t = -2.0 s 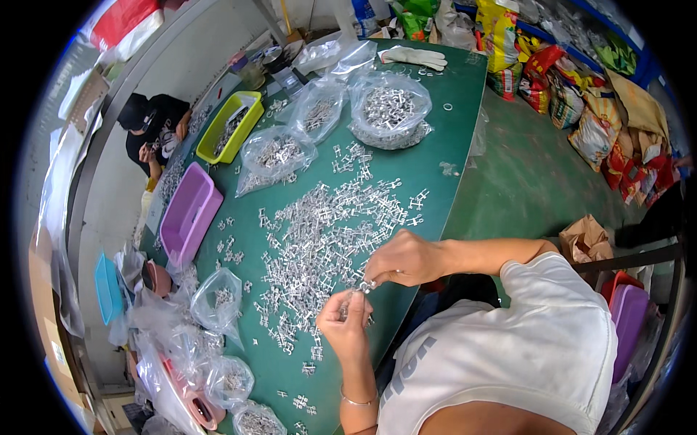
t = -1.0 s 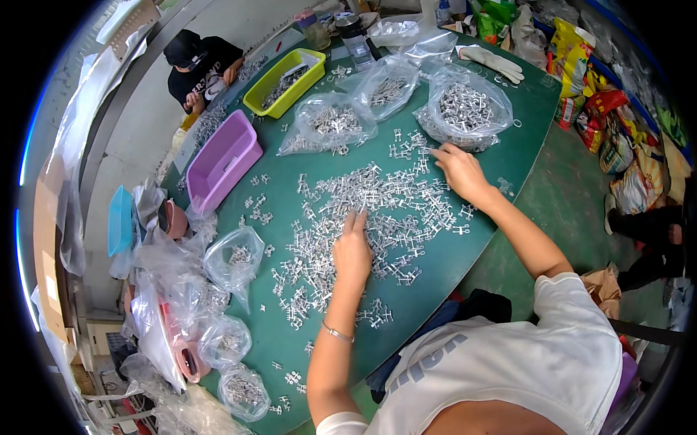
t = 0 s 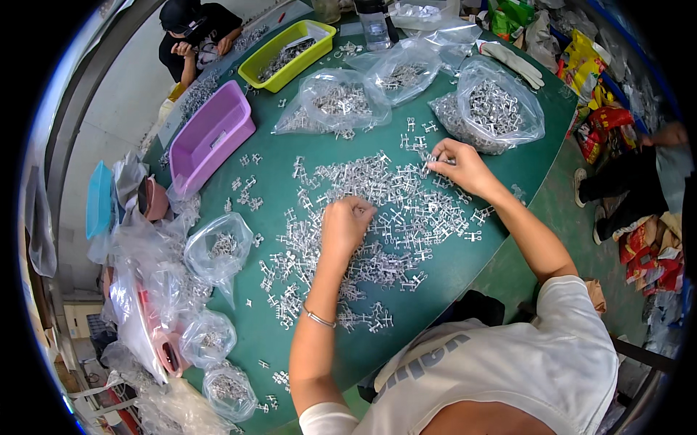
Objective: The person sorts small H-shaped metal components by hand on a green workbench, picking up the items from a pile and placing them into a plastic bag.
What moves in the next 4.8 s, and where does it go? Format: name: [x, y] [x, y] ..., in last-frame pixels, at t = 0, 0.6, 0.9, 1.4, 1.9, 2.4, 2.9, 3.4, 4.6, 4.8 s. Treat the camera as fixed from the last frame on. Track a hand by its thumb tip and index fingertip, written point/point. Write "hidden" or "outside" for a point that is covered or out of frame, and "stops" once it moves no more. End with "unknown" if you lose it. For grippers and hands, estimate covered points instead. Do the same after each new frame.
handful of H-shaped metal components: [442, 160] [450, 169] [438, 168] [422, 154] [391, 182] [349, 168] [369, 182] [371, 213] [367, 180] [375, 194]
left hand: [367, 209]/[364, 205] [372, 187]/[363, 169] [366, 224]/[369, 208] [376, 269]/[381, 260] [335, 221]/[332, 208] [314, 184]/[310, 180] [325, 212]/[324, 202] [358, 228]/[335, 203] [338, 200]/[342, 202] [338, 216]/[345, 219]
right hand: [431, 164]/[436, 159] [439, 148]/[431, 157] [417, 156]/[408, 159] [412, 161]/[416, 156] [388, 199]/[385, 193] [344, 178]/[341, 170] [349, 197]/[355, 199] [352, 196]/[350, 206] [349, 188]/[353, 186] [358, 204]/[352, 203]

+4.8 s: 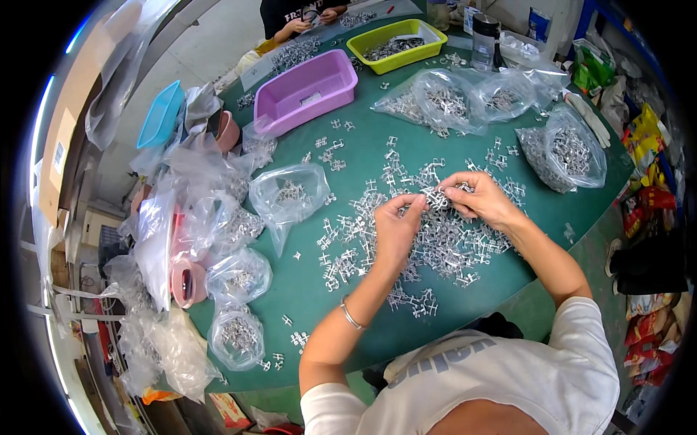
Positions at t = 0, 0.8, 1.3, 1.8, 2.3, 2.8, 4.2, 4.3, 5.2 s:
handful of H-shaped metal components: [460, 190] [475, 218] [479, 226] [480, 242] [477, 241] [474, 244] [387, 186] [388, 192] [420, 242]
left hand: [421, 199]/[425, 204] [442, 229]/[443, 232] [437, 236]/[443, 241] [446, 247]/[447, 250] [444, 255]/[443, 255] [438, 262]/[436, 262] [377, 246]/[374, 240] [375, 243]/[373, 237] [390, 248]/[398, 247]
right hand: [443, 194]/[436, 192] [462, 219]/[456, 218] [461, 235]/[455, 222] [465, 249]/[462, 235] [463, 250]/[459, 240] [457, 254]/[455, 248] [376, 206]/[373, 188] [378, 213]/[374, 194] [409, 252]/[409, 247]

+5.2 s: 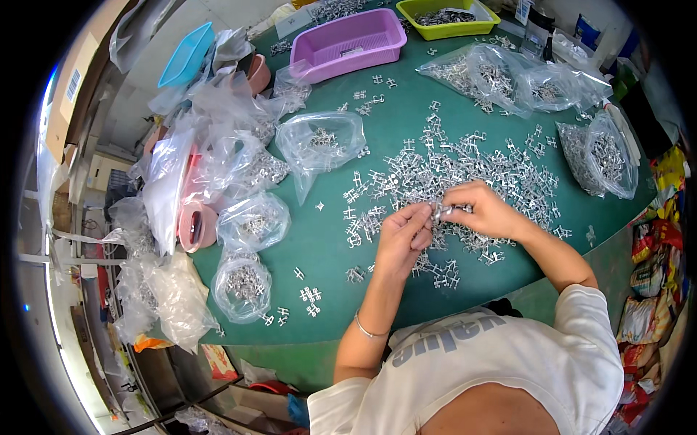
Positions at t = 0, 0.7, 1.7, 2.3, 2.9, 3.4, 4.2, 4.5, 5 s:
handful of H-shaped metal components: [457, 209] [458, 214] [493, 220] [638, 163] hidden hidden hidden hidden hidden
H-shaped metal component: hidden hidden [430, 228] [427, 236] [439, 247] hidden hidden hidden hidden
left hand: [425, 209]/[433, 210] [428, 207]/[429, 206] [448, 222]/[443, 200] [441, 230]/[442, 215] [402, 207]/[442, 195] [435, 213]/[464, 199] [585, 138]/[574, 137] [581, 121]/[577, 117] [592, 109]/[588, 107]
right hand: [444, 217]/[445, 212] [444, 210]/[441, 212] [490, 189]/[483, 207] [643, 141]/[634, 137] [572, 164]/[575, 146] [498, 224]/[496, 206] [614, 153]/[619, 151] [638, 145]/[634, 144] [640, 169]/[651, 158]

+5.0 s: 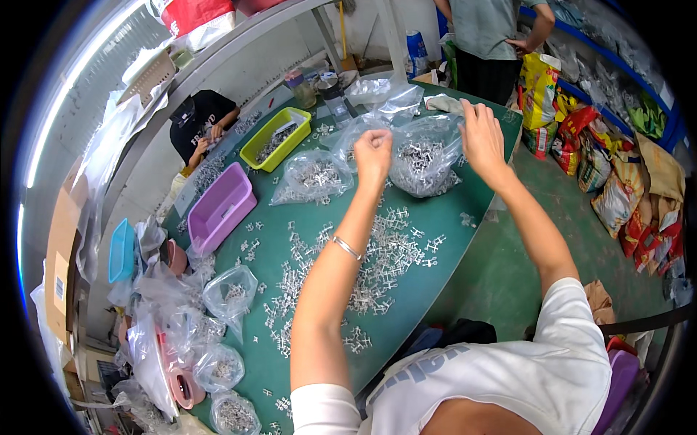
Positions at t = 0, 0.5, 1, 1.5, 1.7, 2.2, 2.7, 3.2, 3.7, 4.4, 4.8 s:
large clear plastic bag of metal components: [425, 159] [420, 154] [419, 165] [407, 144] [403, 159] stops
small cluster of metal components: hidden hidden hidden hidden hidden [452, 150] [452, 150] [467, 141] [295, 146] [235, 170] [235, 168]
left hand: [387, 132]/[385, 133] [389, 101]/[388, 102] [395, 148]/[374, 135] [365, 240]/[353, 227] [359, 243]/[350, 232] [362, 243]/[353, 225] [344, 264]/[339, 251] [323, 324]/[314, 312] [327, 383]/[313, 378] [336, 389]/[325, 386] [337, 392]/[327, 388]
right hand: [459, 130]/[460, 110] [456, 131]/[454, 132] [453, 159]/[441, 140] [414, 102]/[418, 103] [395, 120]/[399, 120] [443, 174]/[445, 165] [457, 161]/[460, 147] [460, 147]/[463, 139] [304, 135]/[300, 131] [234, 164]/[232, 162] [234, 164]/[231, 163]

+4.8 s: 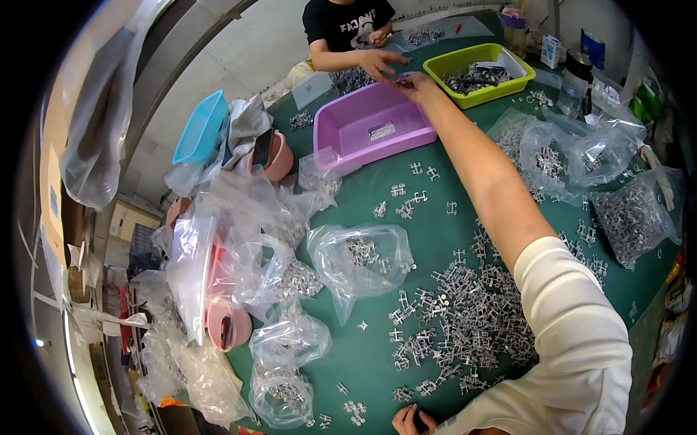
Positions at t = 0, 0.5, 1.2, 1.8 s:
H-shaped metal component: [380, 209] [380, 209] [380, 209] [460, 244]
right hand: [402, 76]/[396, 73] [409, 61]/[403, 69] [398, 231]/[382, 214] [455, 223]/[444, 233]

